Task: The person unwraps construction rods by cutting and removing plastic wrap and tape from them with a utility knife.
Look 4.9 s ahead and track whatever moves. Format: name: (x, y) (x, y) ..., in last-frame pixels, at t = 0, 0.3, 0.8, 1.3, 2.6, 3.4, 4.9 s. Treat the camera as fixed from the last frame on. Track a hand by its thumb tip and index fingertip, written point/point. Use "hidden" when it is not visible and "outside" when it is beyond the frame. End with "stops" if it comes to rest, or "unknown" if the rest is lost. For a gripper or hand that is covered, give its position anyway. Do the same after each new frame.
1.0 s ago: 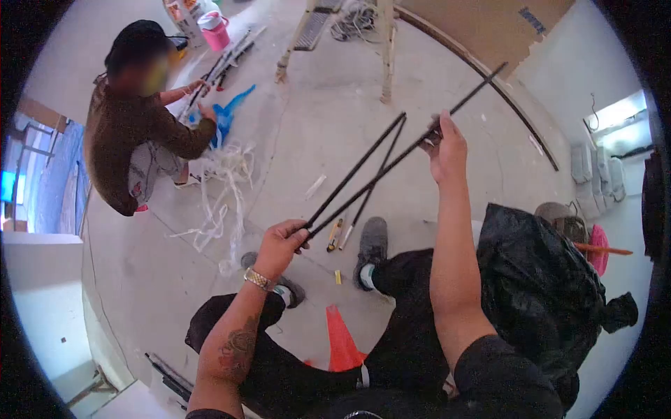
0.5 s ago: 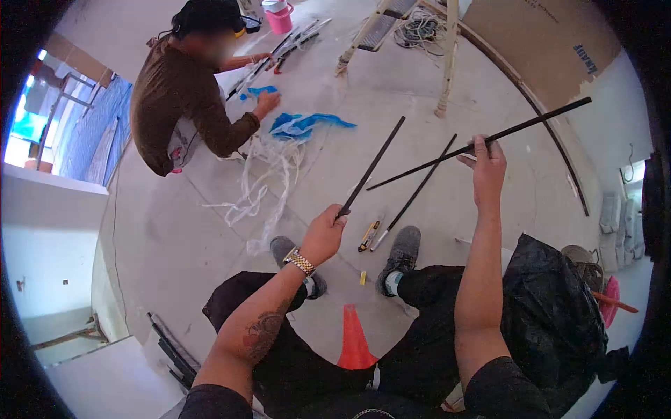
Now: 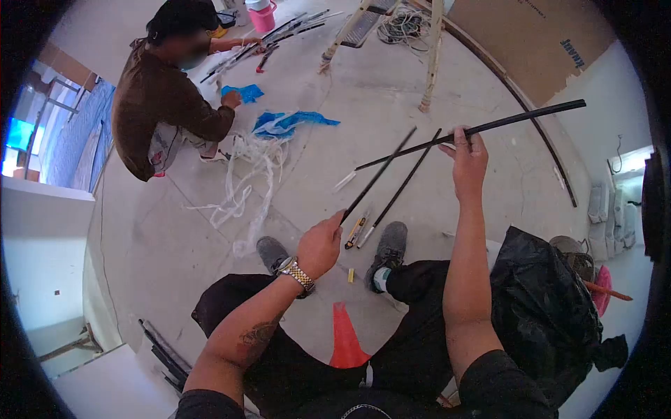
black rod: (379, 174) (384, 170) (352, 134) (201, 21) outside outside outside
long black rod: (469, 131) (467, 135) (501, 151) (574, 251) hidden outside outside
left hand: (339, 231)/(342, 213) (343, 235)/(345, 216) (318, 187)/(318, 178) (101, 94)/(117, 85) outside outside (218, 5)/(222, 16)
right hand: (460, 130)/(454, 129) (459, 134)/(454, 136) (501, 108)/(497, 112) (595, 207)/(591, 207) unknown

